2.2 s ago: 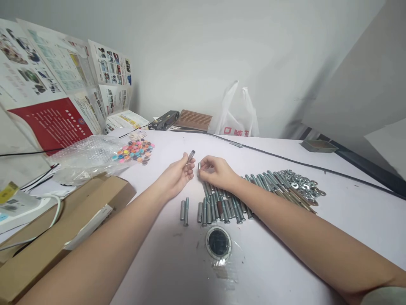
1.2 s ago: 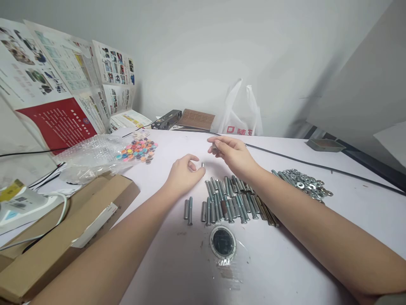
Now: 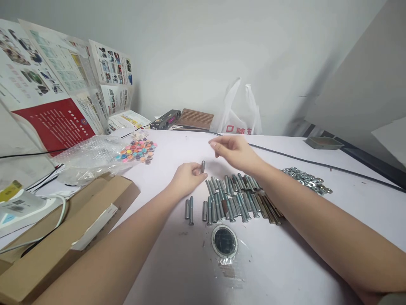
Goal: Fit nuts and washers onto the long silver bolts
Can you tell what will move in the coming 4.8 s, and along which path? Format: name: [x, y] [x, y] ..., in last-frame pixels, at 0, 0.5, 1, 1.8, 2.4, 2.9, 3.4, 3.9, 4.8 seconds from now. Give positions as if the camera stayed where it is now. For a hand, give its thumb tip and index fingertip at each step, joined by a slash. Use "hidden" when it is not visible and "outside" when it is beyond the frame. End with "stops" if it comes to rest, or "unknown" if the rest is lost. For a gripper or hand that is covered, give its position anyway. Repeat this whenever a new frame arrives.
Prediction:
flat silver washer: hidden hidden hidden [294, 168] [201, 164] [202, 167] stops
small silver washer: hidden hidden hidden hidden hidden hidden hidden [286, 164] [203, 165]
left hand: [207, 175]/[205, 175] [211, 165]/[208, 166] [211, 168]/[207, 170] [207, 172]/[206, 174] [206, 171]/[197, 178] [207, 171]/[202, 178] [208, 172]/[205, 174] [207, 172]/[205, 175] [207, 173]/[201, 178]
right hand: [210, 145]/[209, 146] [280, 149]/[284, 154] [294, 175]/[293, 174] [292, 169]/[296, 172] [203, 162]/[201, 163] [251, 141]/[254, 148] [287, 167]/[288, 167] [287, 167]/[288, 169] [207, 163]/[209, 168]

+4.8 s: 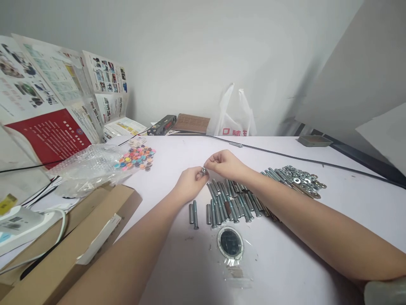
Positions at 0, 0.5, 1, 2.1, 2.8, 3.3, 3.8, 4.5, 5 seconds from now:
silver hex nut: hidden hidden hidden hidden hidden [280, 167] [253, 167] [205, 167] [204, 167]
left hand: [208, 176]/[202, 182] [209, 176]/[207, 179] [210, 175]/[206, 176] [210, 174]/[207, 173] [210, 173]/[206, 178] [210, 173]/[206, 177] [210, 174]/[206, 179] stops
right hand: [208, 167]/[211, 171] [241, 137]/[244, 144] [289, 167]/[299, 163] [278, 169]/[291, 170] [280, 167]/[289, 166] [284, 171]/[289, 170] unknown

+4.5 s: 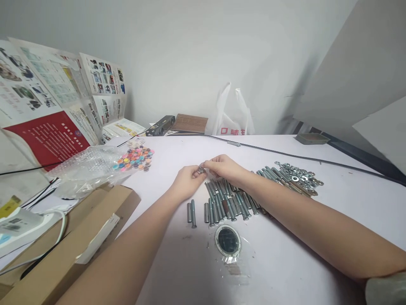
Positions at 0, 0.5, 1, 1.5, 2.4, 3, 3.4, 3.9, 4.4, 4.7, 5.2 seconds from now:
right hand: [203, 165]/[213, 172] [203, 170]/[198, 167] [203, 177]/[196, 164] [210, 175]/[205, 167] [208, 174]/[201, 166] [210, 172]/[204, 168] [209, 175]/[202, 168] [208, 175]/[202, 168] [208, 176]/[200, 167] [211, 173]/[204, 161] [209, 172]/[205, 169]

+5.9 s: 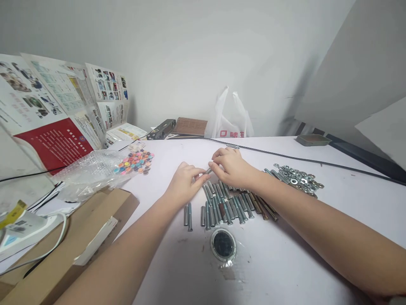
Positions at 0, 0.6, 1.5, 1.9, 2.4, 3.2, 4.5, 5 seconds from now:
long silver bolt: [208, 171] [208, 168] [245, 150] [247, 148] [246, 153] [246, 153] [246, 148] [244, 147]
silver metal sleeve: [207, 171] [208, 168] [244, 150] [246, 148] [245, 152] [245, 152] [245, 147] [243, 147]
silver hex nut: [210, 170] [217, 166] hidden hidden [251, 155] [251, 155] [251, 148] [248, 148]
left hand: [209, 176]/[207, 176] [205, 172]/[202, 180] [202, 175]/[204, 177] [202, 178]/[204, 178] [200, 177]/[202, 178] [202, 178]/[202, 181] stops
right hand: [210, 164]/[214, 171] [215, 161]/[220, 174] [253, 154]/[254, 151] [253, 150]/[257, 148] [275, 157]/[279, 159] [266, 169]/[265, 170] [249, 149]/[252, 149] [248, 149]/[250, 151]

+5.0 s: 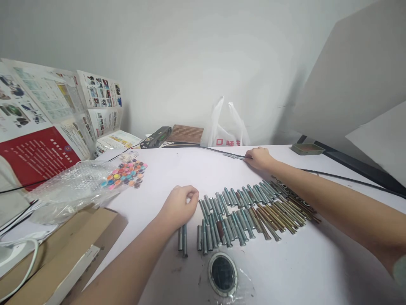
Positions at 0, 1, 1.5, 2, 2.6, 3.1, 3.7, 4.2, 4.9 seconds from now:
long brass-colored bolt: [262, 225] [262, 225] [262, 225] [270, 229] [242, 241] [208, 211] [193, 198] [193, 193] [195, 194]
silver metal sleeve: hidden hidden hidden hidden hidden hidden hidden [215, 200] [196, 183]
left hand: [198, 193]/[200, 198] [199, 193]/[199, 198] [200, 193]/[200, 197] [200, 193]/[200, 198] [235, 220]/[236, 223] [212, 196]/[209, 202] [197, 189]/[194, 194] [200, 201]/[197, 205] [201, 202]/[193, 207]
right hand: [246, 159]/[248, 160] [279, 212]/[279, 217] [264, 235]/[281, 245] [279, 245]/[296, 258] [260, 263]/[273, 276] [241, 234]/[241, 245] [217, 209]/[214, 200] [217, 208]/[215, 201] [199, 185]/[194, 186]

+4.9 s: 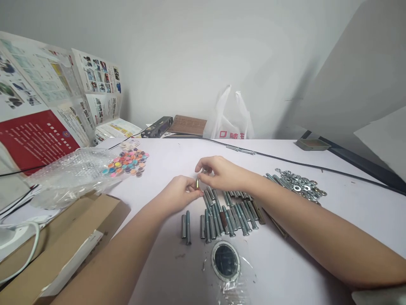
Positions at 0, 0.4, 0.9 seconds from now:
right hand: [204, 176]/[198, 176] [201, 177]/[197, 180] [195, 185]/[198, 188]

